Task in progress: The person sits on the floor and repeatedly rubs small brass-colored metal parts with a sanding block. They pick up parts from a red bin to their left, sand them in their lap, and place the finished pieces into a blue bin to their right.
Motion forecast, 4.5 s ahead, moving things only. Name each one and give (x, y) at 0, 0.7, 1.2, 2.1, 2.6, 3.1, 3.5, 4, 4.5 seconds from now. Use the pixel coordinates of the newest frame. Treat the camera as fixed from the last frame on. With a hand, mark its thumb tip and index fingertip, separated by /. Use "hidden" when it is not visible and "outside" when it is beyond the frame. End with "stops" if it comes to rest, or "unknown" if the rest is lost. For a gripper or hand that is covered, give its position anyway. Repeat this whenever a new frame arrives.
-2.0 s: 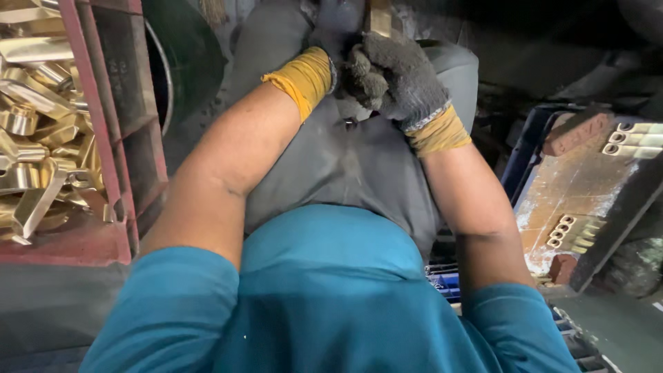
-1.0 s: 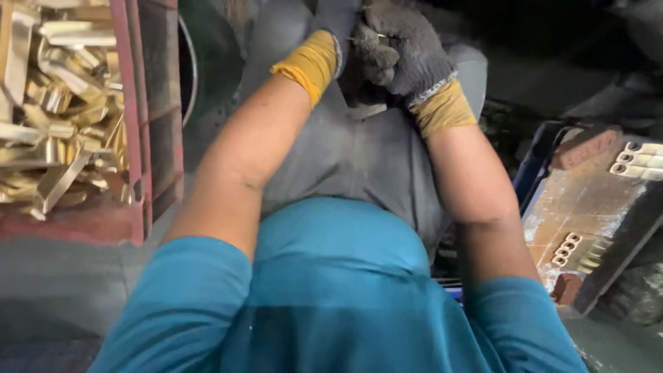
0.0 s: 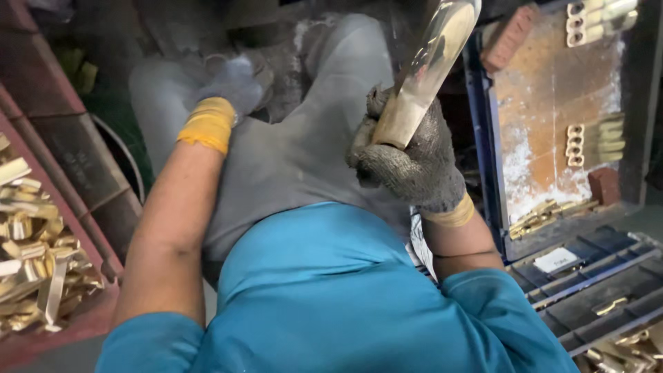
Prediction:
brass lever handle: (425, 75) (546, 43) (564, 41) (580, 39) stops
reddish-brown polishing block: (509, 37) (509, 37) (509, 37) (509, 37) outside (287, 32) (266, 47) (261, 37) outside
left hand: (271, 73)/(257, 63) (269, 68)/(254, 58) (256, 58)/(249, 47) (269, 44)/(265, 54) (260, 43)/(260, 44) (272, 64)/(280, 63) (258, 66)/(270, 53) (262, 44)/(275, 47) (192, 64)/(187, 37)
right hand: (360, 157)/(376, 104) (514, 55)/(534, 32) (600, 32)/(594, 38) (577, 0)/(590, 18) outside (274, 34)/(274, 18) (251, 40)/(259, 13) (250, 30)/(266, 6) outside

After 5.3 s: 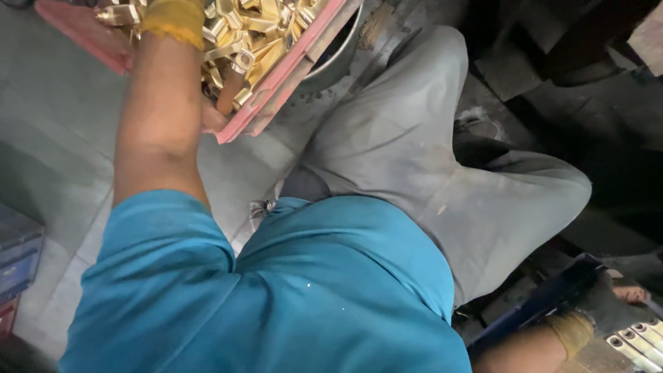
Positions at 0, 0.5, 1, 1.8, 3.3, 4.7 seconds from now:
reddish-brown polishing block: (628, 294) (630, 301) (632, 310) stops
brass lever handle: hidden hidden hidden (542, 117) (529, 107) (552, 122)
right hand: (620, 270)/(654, 286) (622, 256)/outside (585, 237)/(657, 233) (522, 143)/(538, 122) (502, 112)/(521, 108) (489, 122)/(498, 119)

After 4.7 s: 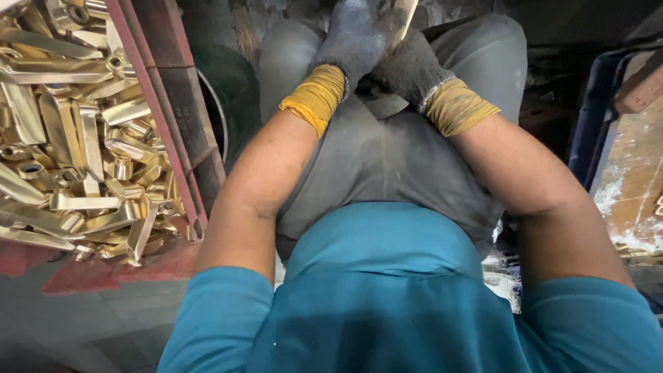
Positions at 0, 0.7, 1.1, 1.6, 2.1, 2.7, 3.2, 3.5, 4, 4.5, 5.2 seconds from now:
brass lever handle: (402, 19) (382, 30) (399, 26) (396, 36) (377, 84) (374, 21) (378, 16) (378, 19) (400, 30) (398, 32) (389, 28)
left hand: (407, 8)/(390, 12) (378, 28)/(366, 26) (400, 21)/(378, 16) (401, 24)/(386, 19) (377, 88)/(387, 45) (386, 21)/(373, 13) (383, 17)/(365, 7) (383, 21)/(360, 21) (405, 22)/(392, 17) (409, 16)/(398, 9) (395, 22)/(380, 17)
right hand: (363, 66)/(368, 55) (360, 73)/(362, 49) (370, 75)/(379, 57) (365, 86)/(370, 67) (398, 144)/(372, 127) (375, 45)/(381, 15) (368, 45)/(374, 12) (374, 58)/(376, 24) (372, 62)/(371, 46) (364, 64)/(371, 53) (367, 59)/(374, 38)

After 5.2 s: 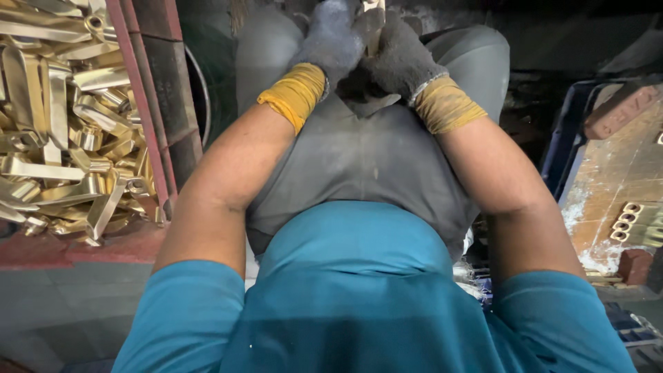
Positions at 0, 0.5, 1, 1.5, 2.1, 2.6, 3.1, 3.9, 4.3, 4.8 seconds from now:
brass lever handle: (373, 21) (385, 25) (376, 28) (396, 31) (379, 50) (364, 14) (366, 25) (370, 20) (368, 20) (364, 15)
left hand: (379, 14)/(364, 8) (393, 12)/outside (382, 14)/(365, 1) (288, 56)/(284, 23) (307, 57)/(276, 15) (324, 19)/(331, 10) (347, 20)/(346, 1) (347, 13)/(346, 1) outside/(332, 3) (350, 9)/(339, 7)
right hand: (349, 50)/(357, 29) (348, 52)/(355, 32) (344, 70)/(349, 54) (380, 66)/(398, 30) (371, 109)/(365, 50) (344, 64)/(342, 50) (348, 70)/(341, 60) (350, 48)/(349, 48) (349, 50)/(351, 40) (352, 42)/(350, 43)

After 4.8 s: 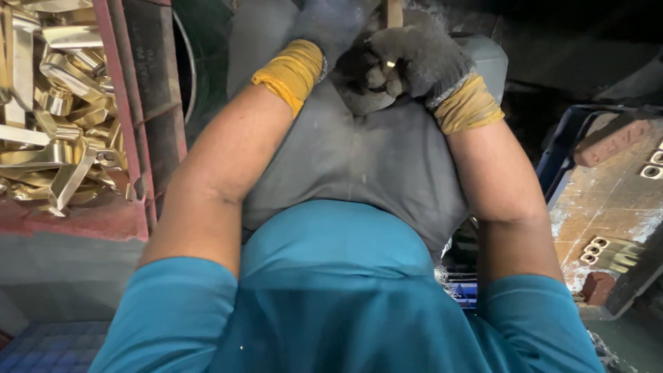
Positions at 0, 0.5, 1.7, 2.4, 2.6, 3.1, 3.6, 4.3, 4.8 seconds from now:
brass lever handle: (394, 21) (406, 27) (400, 34) (399, 39) (394, 34) (399, 32) (405, 71) (438, 80) (391, 26)
left hand: (379, 11)/(366, 6) (365, 20)/(364, 9) unknown
right hand: (381, 47)/(377, 48) (382, 52)/(380, 45) (385, 56)/(374, 48) (382, 81)/(373, 61) (384, 76)/(378, 61) (407, 14)/(393, 22) (420, 103)/(407, 84) (398, 95)/(423, 57) (365, 62)/(368, 51)

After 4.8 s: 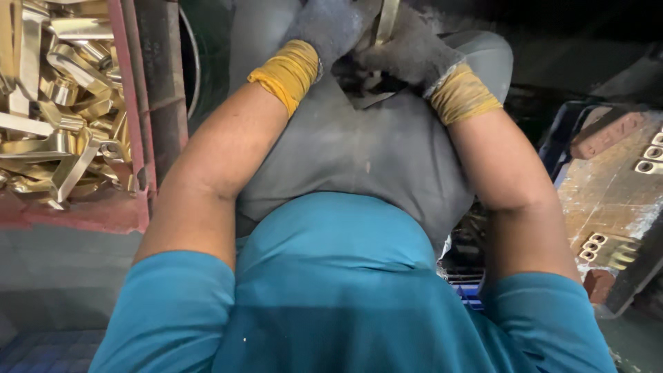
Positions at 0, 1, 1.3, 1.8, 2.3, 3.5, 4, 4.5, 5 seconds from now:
brass lever handle: (386, 23) (388, 13) (394, 22) outside (382, 19) (392, 18) (407, 16) (436, 100) (439, 125)
left hand: (346, 25)/(345, 23) (367, 31)/(365, 10) (369, 26)/(360, 6) (388, 5)/outside (386, 3)/outside unknown
right hand: (361, 56)/(365, 45) (378, 50)/(375, 40) (375, 41)/(370, 34) (368, 31)/(380, 20) (363, 45)/(361, 36) (375, 53)/(364, 46) (391, 10)/(384, 11) (393, 95)/(415, 58) (418, 108)/(449, 80)

